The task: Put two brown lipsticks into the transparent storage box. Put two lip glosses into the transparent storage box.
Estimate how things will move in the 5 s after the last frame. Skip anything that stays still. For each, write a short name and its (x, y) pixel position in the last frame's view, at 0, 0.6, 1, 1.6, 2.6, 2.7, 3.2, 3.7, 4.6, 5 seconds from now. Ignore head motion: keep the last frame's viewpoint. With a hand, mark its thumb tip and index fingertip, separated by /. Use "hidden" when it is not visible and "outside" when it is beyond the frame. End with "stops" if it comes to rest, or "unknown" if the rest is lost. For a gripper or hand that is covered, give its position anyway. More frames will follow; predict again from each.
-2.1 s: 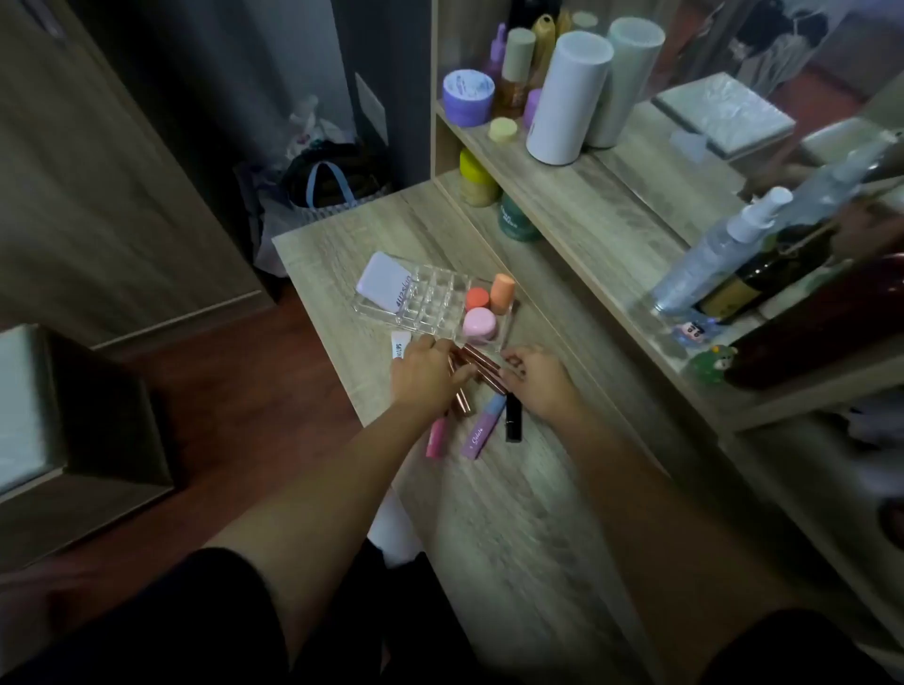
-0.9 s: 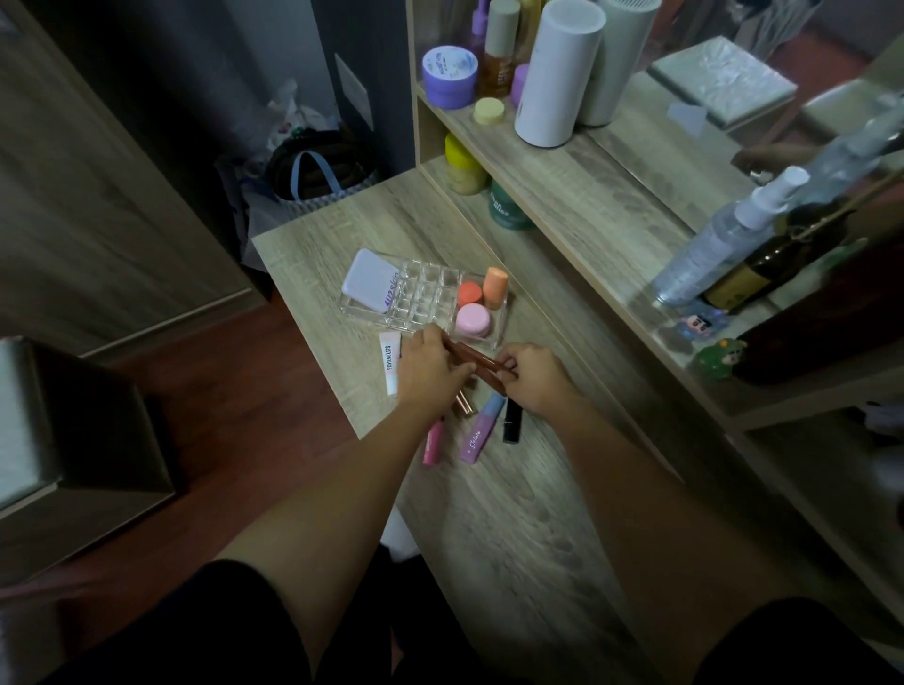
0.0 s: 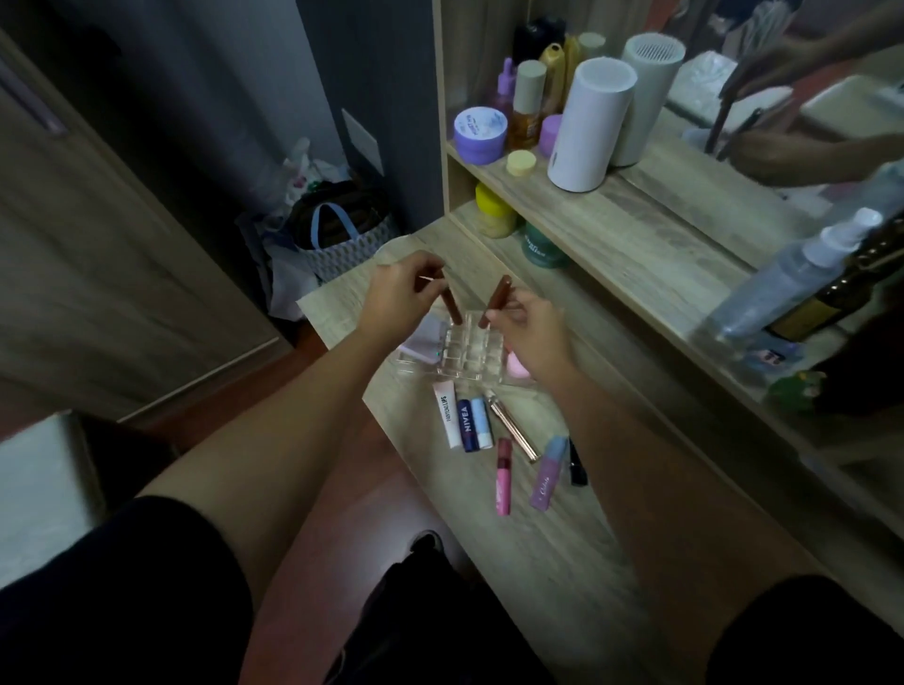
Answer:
brown lipstick: (496, 301) (478, 312) (476, 306) (482, 305) stops
rose-gold lip gloss: (513, 428) (513, 428) (513, 428) (513, 428) (513, 428) (513, 428) (513, 428) (513, 428) (437, 314) (445, 312)
purple lip gloss with blue cap: (548, 473) (548, 473) (548, 473) (548, 473) (548, 473) (548, 473) (545, 472) (546, 469) (517, 316) (505, 319)
left hand: (440, 279)/(438, 263) (451, 306)/(455, 288) (455, 310)/(459, 292) (455, 310)/(460, 290) (479, 427)/(477, 417) (493, 456)/(489, 448) (509, 411)/(502, 403) (511, 409)/(509, 405) (439, 312)/(431, 299) (446, 313)/(439, 305)
right hand: (489, 317)/(490, 307) (476, 330)/(478, 315) (470, 320)/(475, 303) (480, 323)/(483, 310) (518, 409)/(522, 399) (531, 421)/(536, 413) (552, 462)/(567, 454) (546, 464)/(567, 452) (507, 325)/(518, 312) (496, 330)/(506, 315)

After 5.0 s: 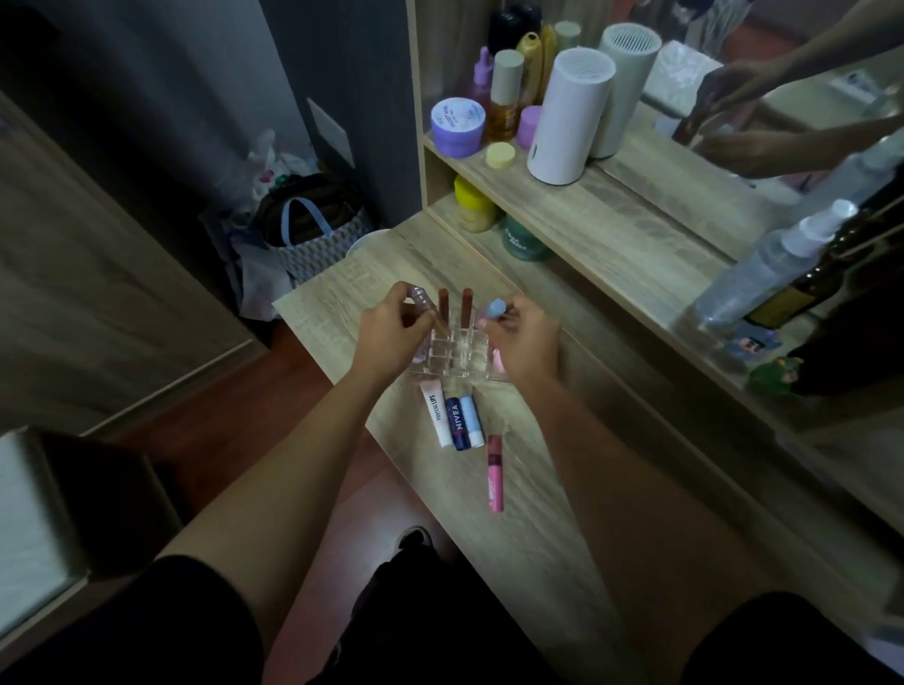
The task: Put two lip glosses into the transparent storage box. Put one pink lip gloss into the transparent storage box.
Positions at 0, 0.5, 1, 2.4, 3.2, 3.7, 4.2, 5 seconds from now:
white lip gloss squeeze tube: (436, 411) (436, 411) (436, 411) (438, 412) (432, 342) (457, 326) (458, 329) (461, 332)
pink lip gloss: (494, 473) (494, 473) (494, 473) (494, 470) (497, 353) (489, 331) (485, 334) (481, 335)
left hand: (431, 311)/(423, 304) (436, 328)/(431, 318) (443, 328)/(437, 316) (443, 404)/(431, 413) (433, 338)/(424, 328) (444, 319)/(439, 313) (456, 310)/(450, 306) (461, 316)/(450, 307)
right hand: (482, 327)/(491, 311) (481, 319)/(486, 314) (484, 321)/(487, 307) (494, 471)/(502, 466) (499, 355)/(507, 316) (505, 333)/(504, 306) (497, 336)/(493, 316) (491, 335)/(491, 318)

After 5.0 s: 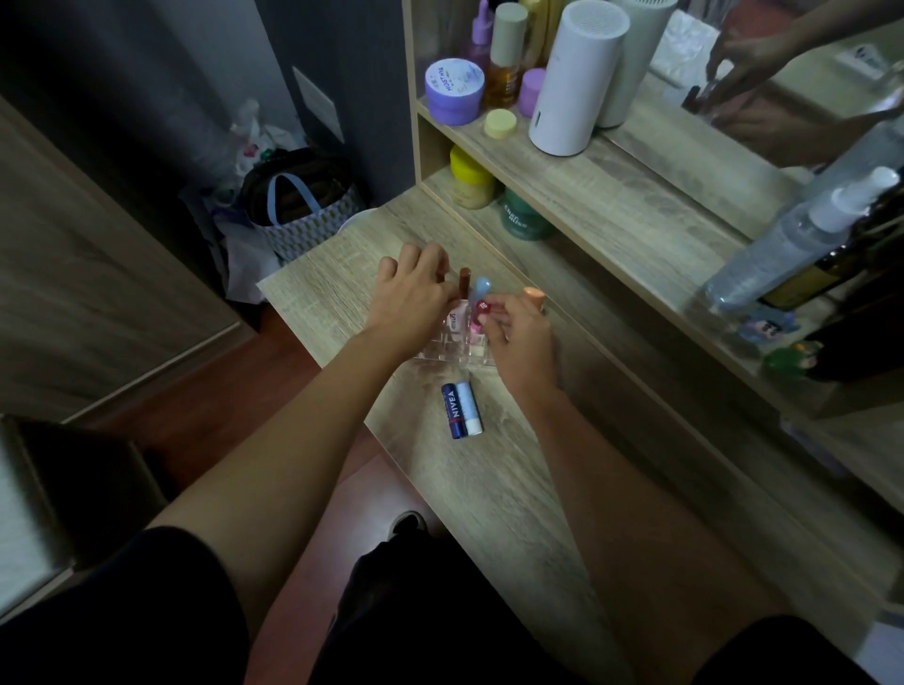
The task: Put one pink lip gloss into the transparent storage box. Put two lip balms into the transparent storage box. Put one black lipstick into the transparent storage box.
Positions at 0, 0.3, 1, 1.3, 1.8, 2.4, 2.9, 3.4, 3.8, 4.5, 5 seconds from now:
dark blue Nivea lip balm: (453, 411) (453, 411) (455, 410) (446, 410) (419, 336) (432, 336) stops
light blue lip balm: (469, 408) (469, 408) (471, 406) (472, 402) (465, 334) (454, 338) stops
black lipstick: (567, 436) (567, 436) (567, 436) (567, 436) (567, 436) (567, 436) (567, 436) (567, 436) (567, 436) (563, 435) (496, 375)
left hand: (458, 297)/(446, 288) (461, 292)/(452, 282) (452, 395)/(445, 385) (445, 396)/(442, 384) (419, 343)/(415, 327) (432, 344)/(426, 328) (428, 353)/(419, 331) (459, 396)/(458, 384) (531, 451)/(525, 432) (581, 439)/(561, 415) (483, 366)/(484, 359)
right hand: (490, 317)/(490, 299) (488, 318)/(492, 297) (468, 401)/(475, 391) (472, 398)/(470, 387) (465, 344)/(473, 322) (456, 351)/(458, 332) (466, 357)/(470, 336) (518, 402)/(520, 378) (610, 476)/(618, 437) (600, 488)/(615, 446) (519, 443)/(526, 397)

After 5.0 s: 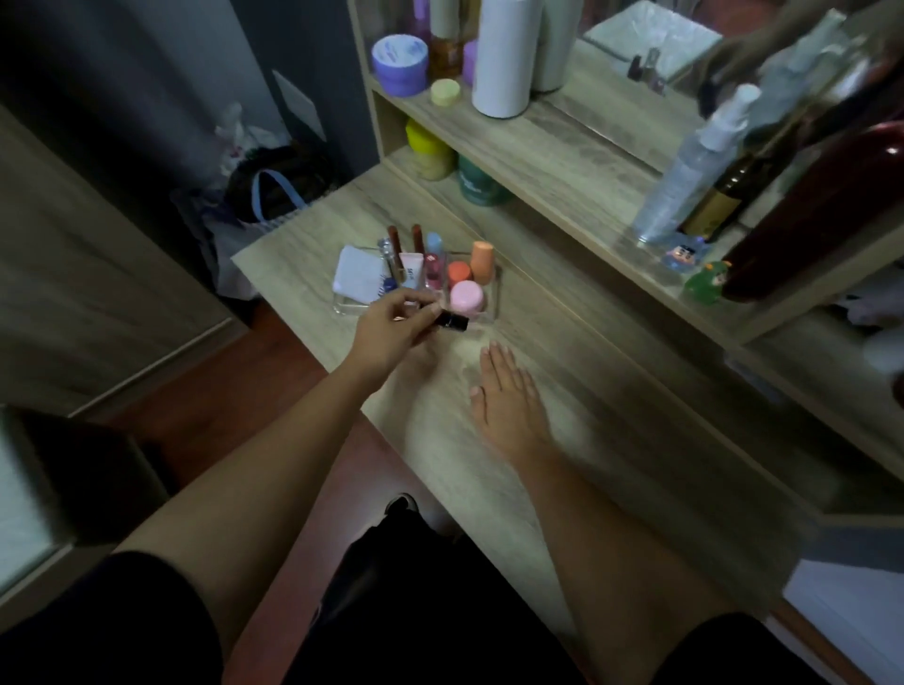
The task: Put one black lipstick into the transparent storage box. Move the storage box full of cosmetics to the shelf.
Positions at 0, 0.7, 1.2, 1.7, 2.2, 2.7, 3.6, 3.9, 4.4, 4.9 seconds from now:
brown lipstick: (395, 240) (395, 240) (395, 240) (395, 240) (395, 240) (395, 240) (391, 227) (386, 201) (404, 173) (407, 163)
brown lipstick: (418, 239) (418, 239) (418, 239) (418, 239) (418, 239) (418, 239) (413, 227) (408, 206) (421, 185) (425, 177)
rose-gold lip gloss: (390, 257) (390, 257) (390, 257) (390, 257) (390, 257) (390, 257) (385, 246) (380, 219) (393, 190) (398, 180)
purple lip gloss with blue cap: (434, 244) (434, 244) (434, 244) (434, 244) (434, 244) (434, 244) (430, 236) (423, 217) (434, 200) (437, 191)
white lip gloss squeeze tube: (412, 266) (412, 266) (412, 266) (412, 266) (412, 266) (412, 266) (407, 254) (398, 230) (407, 205) (410, 196)
pink lip gloss: (432, 271) (432, 271) (432, 271) (432, 271) (432, 271) (432, 271) (427, 261) (416, 241) (421, 220) (423, 210)
dark blue Nivea lip balm: (390, 285) (390, 285) (390, 285) (390, 285) (390, 285) (390, 285) (384, 280) (374, 250) (381, 216) (384, 205)
light blue lip balm: (411, 284) (411, 284) (411, 284) (411, 284) (411, 284) (411, 284) (402, 282) (390, 257) (394, 228) (396, 217)
black lipstick: (448, 319) (412, 287) (422, 294) (433, 302) (436, 302) (434, 297) (424, 289) (410, 267) (411, 243) (413, 231)
transparent storage box: (415, 284) (415, 284) (415, 284) (415, 284) (415, 284) (415, 284) (407, 273) (397, 250) (404, 221) (407, 210)
left hand: (432, 308)/(432, 301) (413, 293)/(416, 273) (427, 290)/(426, 280) (422, 280)/(422, 279) (430, 279)/(428, 275) (319, 282)/(311, 270) (334, 287)/(342, 263) (333, 255)/(343, 233) (353, 206)/(367, 193) (363, 194)/(375, 179)
right hand: (476, 387)/(483, 346) (437, 375)/(446, 335) (437, 376)/(445, 334) (438, 374)/(446, 333) (435, 372)/(446, 332) (447, 328)/(497, 288) (440, 312)/(494, 264) (424, 291)/(481, 253) (421, 269)/(468, 245) (420, 258)/(462, 251)

